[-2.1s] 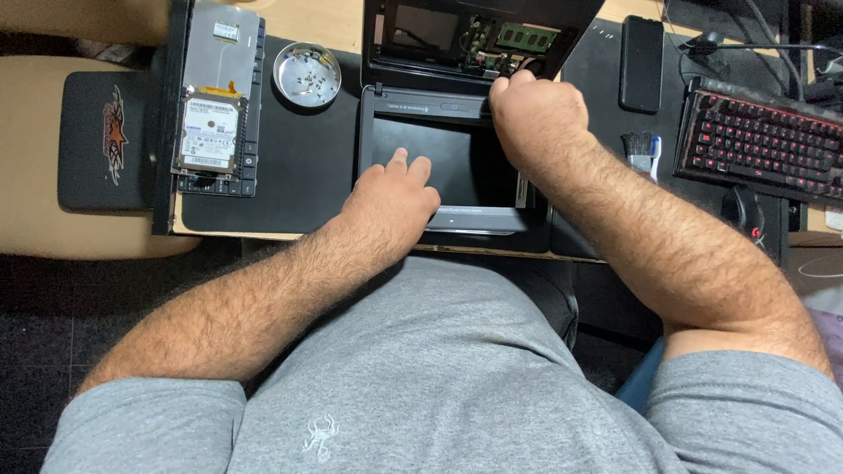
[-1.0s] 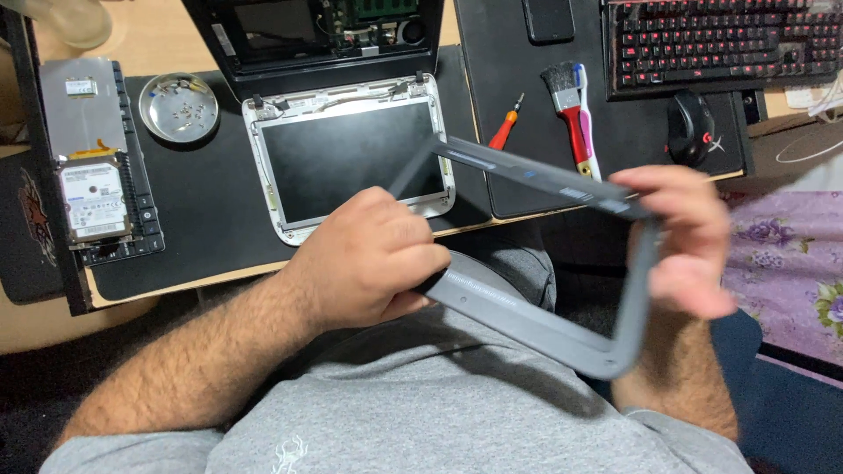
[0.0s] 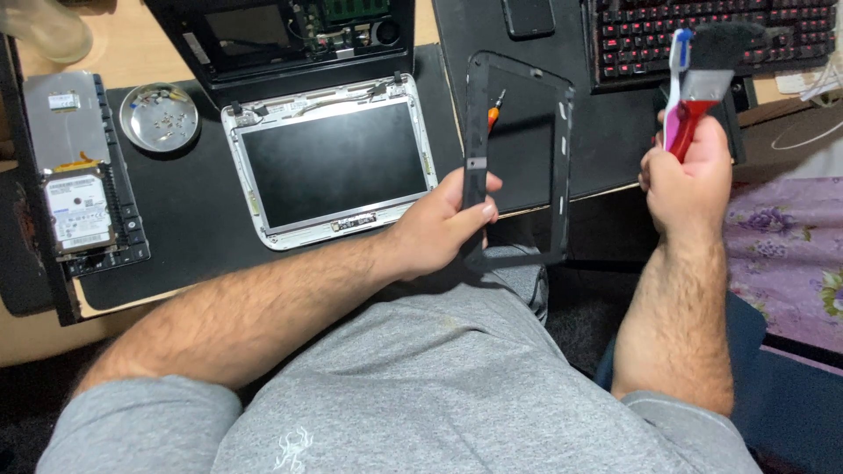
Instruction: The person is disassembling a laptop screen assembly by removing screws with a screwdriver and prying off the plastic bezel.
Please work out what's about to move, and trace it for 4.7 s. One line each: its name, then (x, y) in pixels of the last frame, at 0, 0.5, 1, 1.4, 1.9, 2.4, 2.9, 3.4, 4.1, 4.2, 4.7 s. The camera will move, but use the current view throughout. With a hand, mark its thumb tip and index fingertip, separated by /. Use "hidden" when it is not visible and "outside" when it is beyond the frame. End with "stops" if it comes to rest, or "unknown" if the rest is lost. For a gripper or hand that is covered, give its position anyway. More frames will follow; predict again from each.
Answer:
black plastic screen bezel: (519, 161) (553, 109) (538, 125) stops
red-handled paintbrush: (698, 99) (555, 204) (579, 216) (566, 209) (568, 187) (529, 104) (439, 100) (455, 92) (461, 116) stops
pink and white toothbrush: (673, 105) (516, 204) (536, 230) (520, 219) (524, 186) (527, 122) (439, 110) (437, 130) stops
orange screwdriver: (494, 113) (494, 113) (494, 113) (460, 118) (333, 171) (200, 183) (204, 186) (210, 184) (218, 184) stops
left hand: (489, 206)/(497, 189) (527, 171)/(511, 138) (511, 219)/(492, 154) (469, 180)/(463, 159) (357, 214)/(351, 175) (241, 207)/(216, 181) (251, 209)/(229, 185) (258, 210)/(238, 186) (262, 214)/(243, 188) stops
right hand: (655, 156)/(662, 122) (548, 224)/(556, 215) (583, 220)/(582, 220) (579, 216)/(580, 211) (572, 209)/(582, 193) (528, 141)/(537, 98) (447, 125)/(437, 78) (455, 124)/(461, 100) (538, 288)/(535, 286) (535, 279)/(533, 276) (531, 295)/(529, 286)

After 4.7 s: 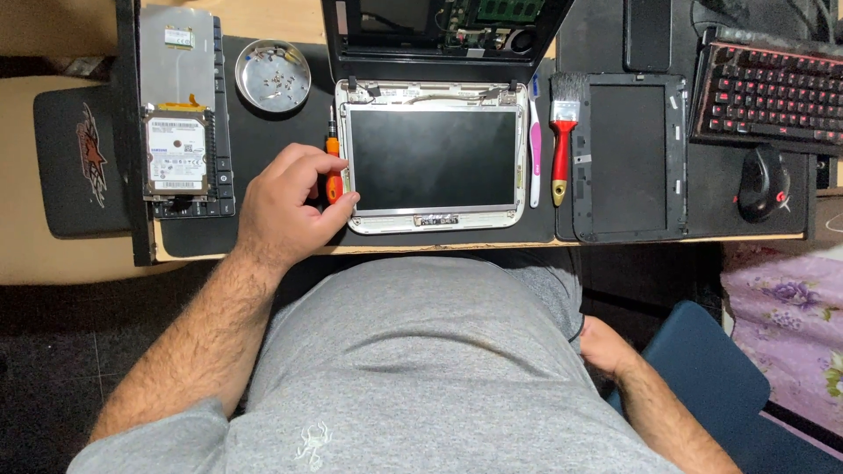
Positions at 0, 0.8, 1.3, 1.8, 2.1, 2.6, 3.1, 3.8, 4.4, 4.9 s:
orange screwdriver: (333, 158) (395, 156) (480, 177) (516, 173) (548, 169) (566, 100) (544, 98) (538, 91) stops
left hand: (353, 193)/(345, 164) (401, 202)/(403, 167) (470, 233)/(482, 193) (483, 233)/(517, 182) (503, 240)/(553, 185) (457, 213)/(486, 120) (453, 222)/(482, 132) (452, 219)/(477, 135) stops
right hand: (557, 317)/(556, 307) (557, 319)/(558, 314) (548, 317)/(551, 313) (574, 317)/(577, 322) (533, 220)/(529, 203) (567, 107)/(595, 81) (551, 105)/(572, 79) (549, 96)/(552, 71) (549, 95)/(554, 60) (548, 88)/(556, 71)

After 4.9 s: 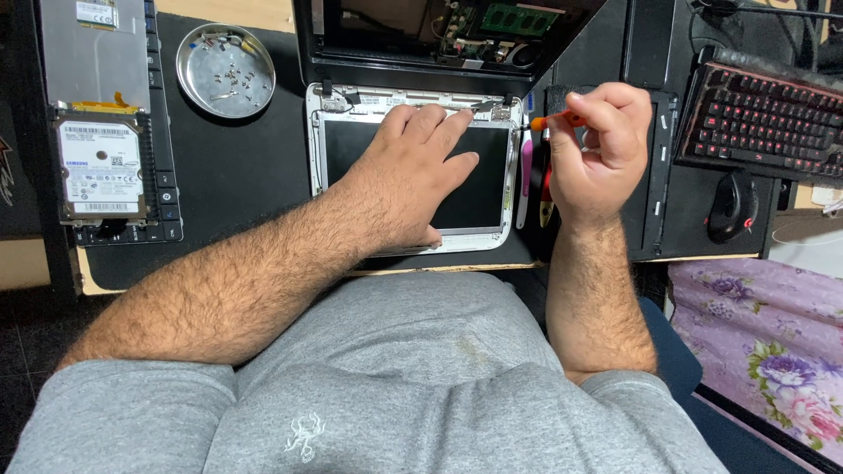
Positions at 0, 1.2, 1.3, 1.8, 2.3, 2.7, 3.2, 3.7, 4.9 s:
orange screwdriver: (551, 121) (556, 118) (556, 122) (554, 123) (561, 128) (553, 169) (547, 180) hidden (516, 191)
left hand: (436, 242)/(469, 158) (434, 243)/(467, 159) (434, 243)/(467, 159) (435, 242)/(466, 163) (440, 240)/(466, 162) (488, 189)/(481, 154) (491, 182)/(474, 173) (495, 197)/(506, 200) (477, 182)/(511, 148)
right hand: (555, 112)/(569, 99) (550, 120)/(574, 77) (556, 133)/(579, 77) (548, 124)/(562, 87) (562, 122)/(580, 96) (554, 161)/(590, 140) (549, 171)/(584, 153) (494, 203)/(495, 187) (492, 174)/(490, 171)

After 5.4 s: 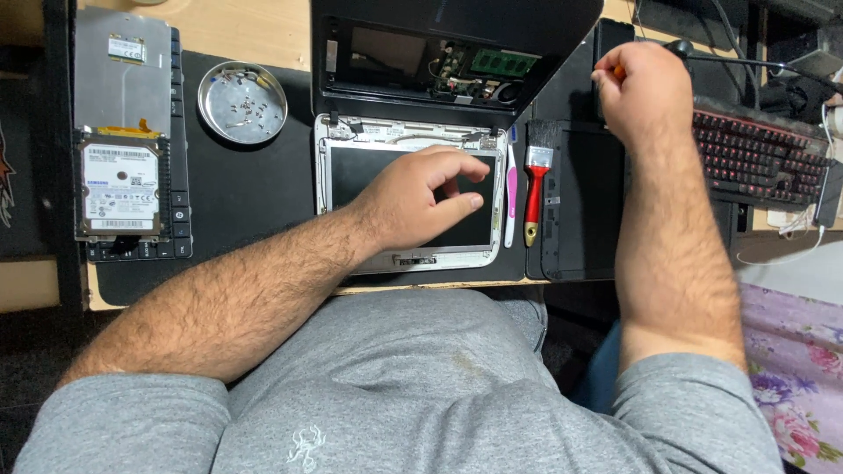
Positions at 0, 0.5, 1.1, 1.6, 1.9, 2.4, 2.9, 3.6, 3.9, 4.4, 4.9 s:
orange screwdriver: (616, 72) (598, 43) (615, 165) (532, 248) (530, 248) (529, 246) (528, 248) (526, 245) (523, 247) (526, 250) (545, 262)
left hand: (477, 199)/(488, 173) (473, 224)/(475, 204) (462, 233)/(464, 210) (447, 260)/(464, 205) (446, 258)/(461, 206) (446, 259)/(461, 204) (446, 259)/(460, 205) (449, 254)/(461, 205) (451, 252)/(462, 204) (452, 250)/(463, 203) (474, 256)/(486, 222)
right hand: (599, 74)/(603, 78) (589, 47)/(602, 48) (633, 154)/(645, 142) (529, 249)/(537, 236) (529, 249)/(535, 237) (521, 247)/(534, 238) (522, 249)/(533, 240) (529, 242)/(519, 228) (515, 248)/(519, 231) (519, 253)/(536, 242) (521, 250)/(519, 256)

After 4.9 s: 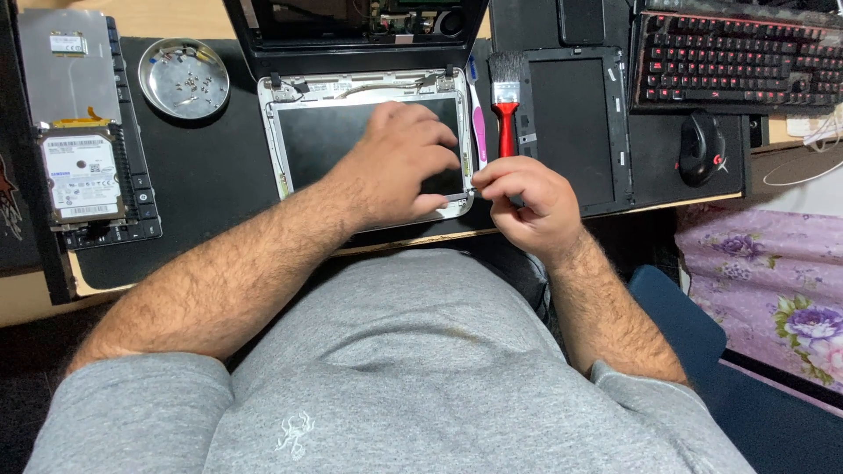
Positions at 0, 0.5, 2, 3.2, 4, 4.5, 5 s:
orange screwdriver: (514, 198) (495, 185) (498, 186) (496, 184) (522, 193) (504, 178) outside
left hand: (446, 206)/(451, 168) (486, 179)/(475, 185) (493, 200)/(488, 185) (459, 198)/(459, 180) (490, 182)/(488, 183) (480, 163)/(483, 163) (480, 178)/(479, 174)
right hand: (489, 191)/(484, 195) (514, 185)/(476, 168) (485, 199)/(494, 168) (493, 183)/(493, 163) (497, 187)/(504, 175) (482, 166)/(482, 159) outside

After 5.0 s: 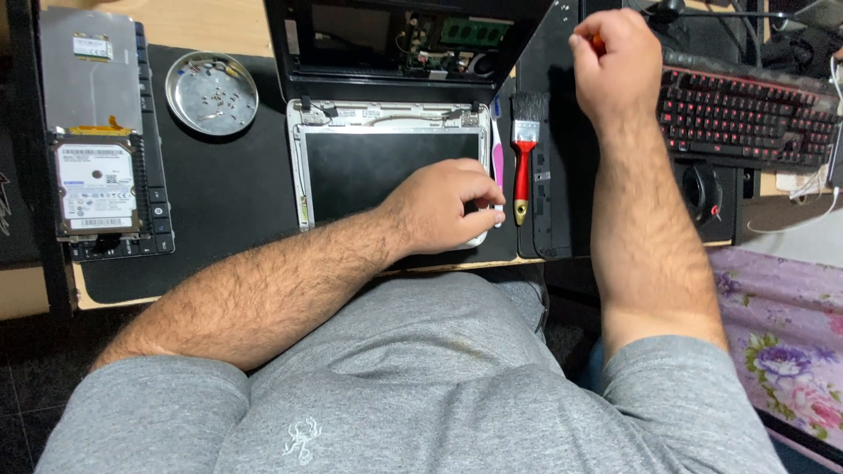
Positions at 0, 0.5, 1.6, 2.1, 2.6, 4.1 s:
orange screwdriver: (597, 43) (570, 13) (509, 234) (319, 246) (316, 244) (290, 265)
left hand: (499, 217)/(497, 212) (493, 224)/(485, 214) (320, 197)/(332, 183) (307, 254)/(299, 237) (302, 255)/(296, 241) (315, 241)/(299, 253)
right hand: (576, 39)/(579, 39) (566, 17)/(569, 17) (506, 238)/(528, 214) (312, 248)/(301, 227) (310, 244)/(299, 228) (294, 265)/(256, 261)

